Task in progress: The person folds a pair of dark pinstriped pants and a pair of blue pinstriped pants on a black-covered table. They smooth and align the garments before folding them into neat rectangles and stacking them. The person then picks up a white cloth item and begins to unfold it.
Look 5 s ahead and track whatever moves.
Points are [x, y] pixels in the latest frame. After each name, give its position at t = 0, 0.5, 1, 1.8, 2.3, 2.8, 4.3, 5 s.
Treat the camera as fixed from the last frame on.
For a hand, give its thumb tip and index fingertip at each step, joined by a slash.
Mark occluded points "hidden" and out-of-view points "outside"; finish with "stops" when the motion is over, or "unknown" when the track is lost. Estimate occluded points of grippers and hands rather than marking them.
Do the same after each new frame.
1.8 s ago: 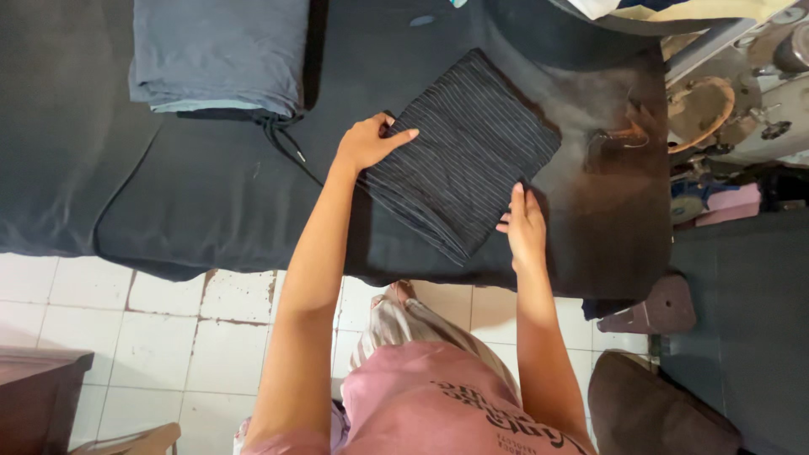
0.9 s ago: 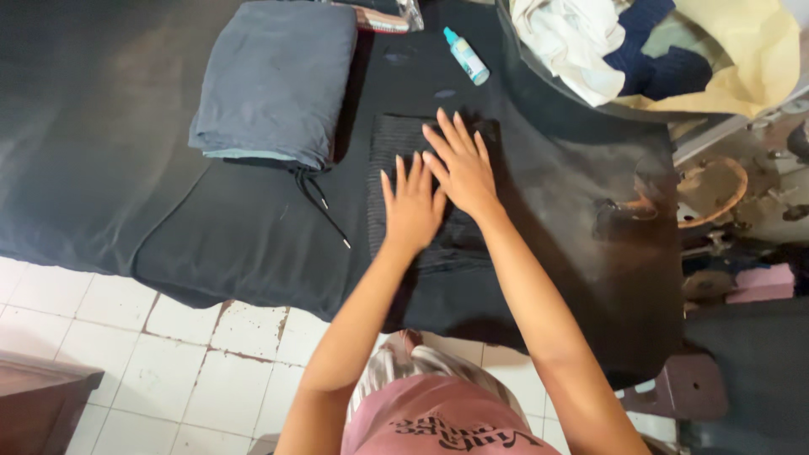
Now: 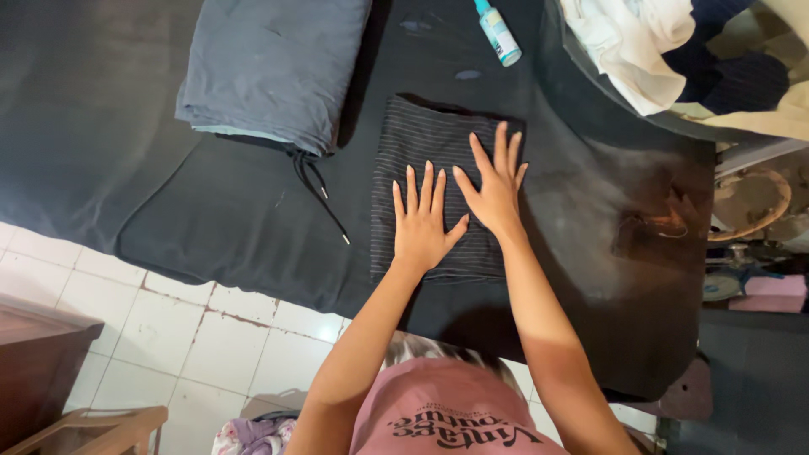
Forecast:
dark pinstriped pants: [447, 190] [447, 190] [456, 192] [419, 91] [319, 5] outside outside outside
left hand: [466, 218]/[439, 173] [437, 211]/[420, 182] [393, 222]/[368, 202] [328, 90]/[316, 47] [251, 26]/[235, 9] [242, 19]/outside [307, 38]/outside [482, 76]/[485, 17]
right hand: [456, 170]/[472, 134] [507, 216]/[523, 199] [505, 204]/[512, 198] [501, 88]/[508, 67] [381, 35]/[394, 26] [382, 42]/[415, 19] [347, 61]/[371, 29] [489, 71]/[512, 35]

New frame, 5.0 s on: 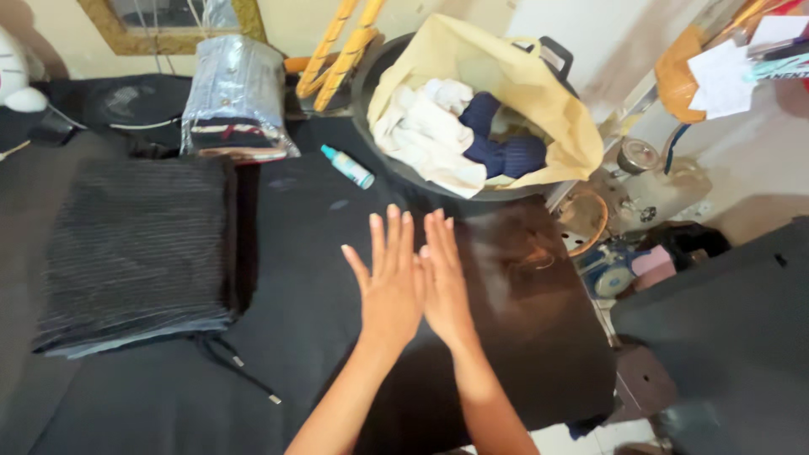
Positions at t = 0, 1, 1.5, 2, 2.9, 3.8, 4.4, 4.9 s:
blue pinstriped pants: [498, 144] [509, 113] [549, 158] [507, 201] [424, 337] [415, 344] [404, 428] outside
left hand: [421, 259]/[403, 218] [503, 162]/[468, 116] [451, 157]/[454, 133] [486, 262]/[495, 226] [345, 363]/[317, 340] [370, 383]/[359, 353] outside outside
right hand: [425, 254]/[430, 218] [521, 136]/[526, 117] [571, 223]/[576, 216] [532, 217]/[535, 207] [504, 274]/[523, 236] [452, 341]/[451, 315] [461, 429]/[459, 400] outside

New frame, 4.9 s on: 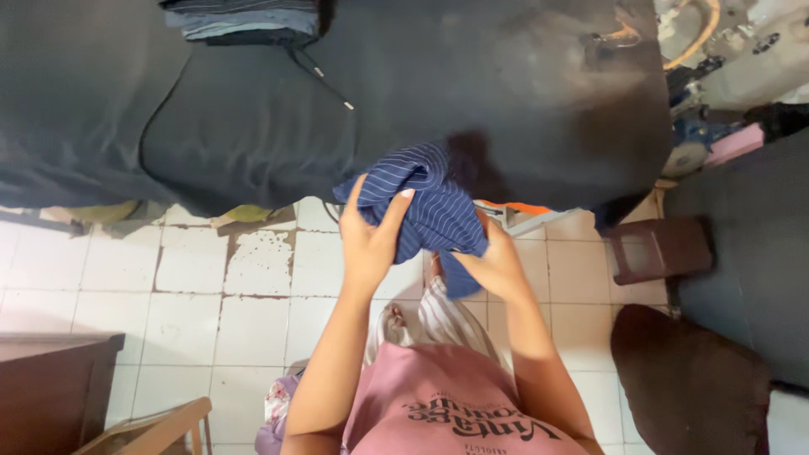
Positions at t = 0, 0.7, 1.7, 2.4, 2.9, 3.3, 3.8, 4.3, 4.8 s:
blue pinstriped pants: [423, 209] [435, 230] [496, 225] [474, 246] [432, 237] [404, 236] [442, 261] [447, 284] [446, 270]
left hand: [407, 193]/[399, 176] [335, 206]/[342, 203] [434, 195]/[430, 193] [409, 208]/[417, 191] [357, 194]/[369, 201] [359, 186]/[373, 177] [415, 257]/[396, 244] [450, 253]/[444, 248] [450, 271]/[450, 267]
right hand: [446, 248]/[461, 193] [566, 209]/[563, 166] [567, 205]/[560, 175] [528, 208]/[527, 193] [477, 218]/[487, 201] [444, 296]/[437, 253] [513, 260]/[498, 245] [486, 287]/[478, 276] [463, 286]/[478, 276]

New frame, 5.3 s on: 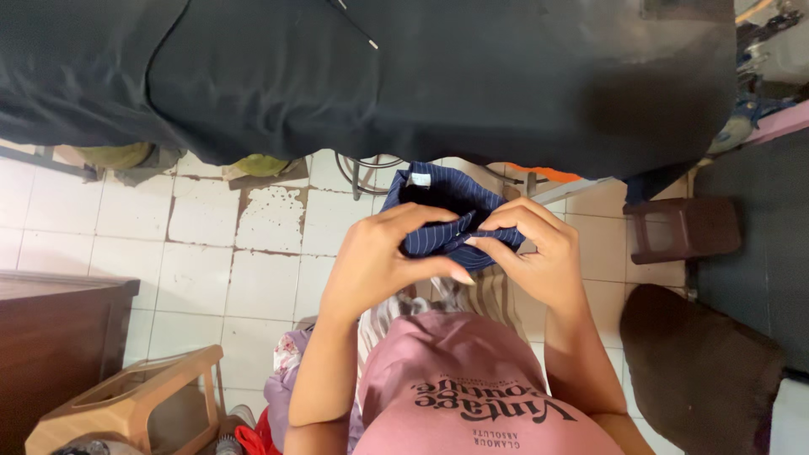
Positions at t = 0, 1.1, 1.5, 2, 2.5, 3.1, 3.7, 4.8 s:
blue pinstriped pants: [447, 220] [468, 210] [465, 183] [448, 154] [462, 165] [466, 157] [475, 135] outside
left hand: [461, 269]/[442, 224] [392, 251]/[385, 233] [357, 186]/[345, 171] [335, 115]/[330, 104] [346, 107]/[358, 83] [370, 125]/[354, 96] [364, 98]/[358, 95] outside
right hand: [474, 240]/[488, 226] [577, 131]/[573, 113] [600, 130]/[580, 113] [588, 130]/[599, 117] [592, 112]/[599, 121] [592, 125]/[593, 126] [649, 87]/[641, 99] outside

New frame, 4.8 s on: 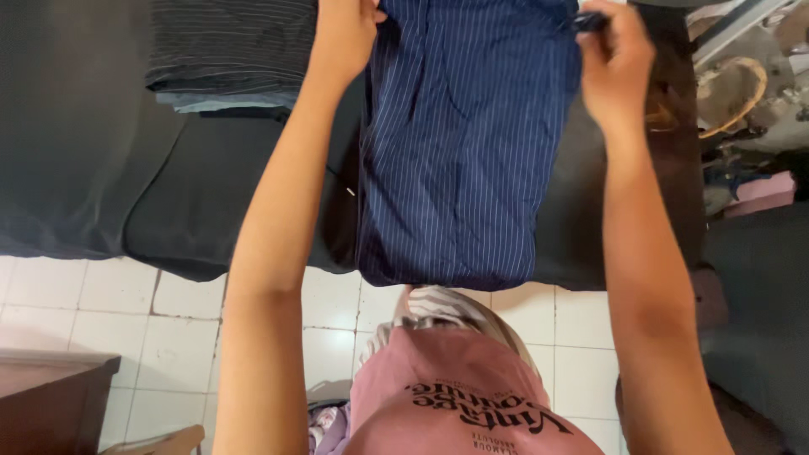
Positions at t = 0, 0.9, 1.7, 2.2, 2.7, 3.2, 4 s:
blue pinstriped pants: [461, 136] [429, 134] [442, 168] [436, 194] [429, 196] [436, 199] [438, 198]
left hand: outside [377, 46]/outside [363, 246]/[351, 253] [366, 261]/[354, 259] [353, 261]/[349, 262] [350, 261]/[354, 267] [366, 244]/[368, 247]
right hand: [586, 33]/[597, 10] [480, 42]/outside [524, 251]/[532, 264] [512, 264]/[519, 258] [508, 268]/[513, 264] [506, 273]/[524, 265] [512, 237]/[520, 254]

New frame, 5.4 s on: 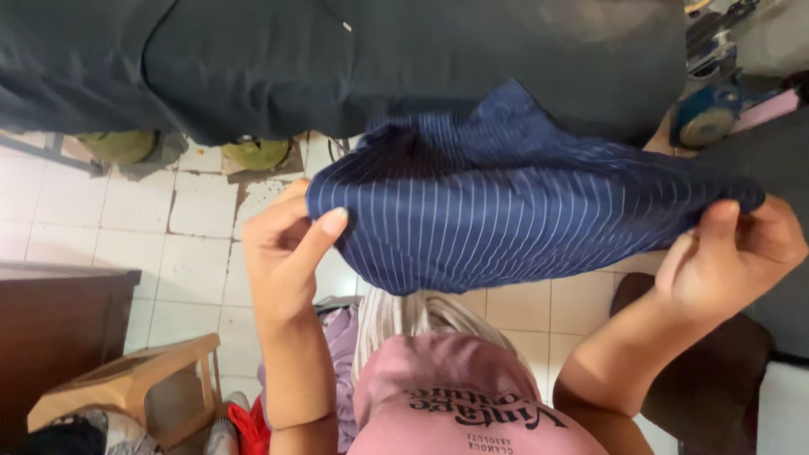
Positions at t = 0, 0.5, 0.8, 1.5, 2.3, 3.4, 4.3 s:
blue pinstriped pants: [493, 202] [488, 219] [483, 180] [462, 194] [467, 173] [455, 177] [483, 55]
left hand: [339, 219]/[343, 205] [379, 168]/[374, 152] [367, 144]/[325, 111] [355, 147]/[319, 125] [349, 141]/[344, 136] [356, 152]/[359, 146] outside
right hand: [718, 201]/[721, 195] [673, 143]/[691, 154] [619, 165]/[647, 130] [597, 144]/[625, 130] [603, 145]/[613, 132] [576, 144]/[575, 132] outside

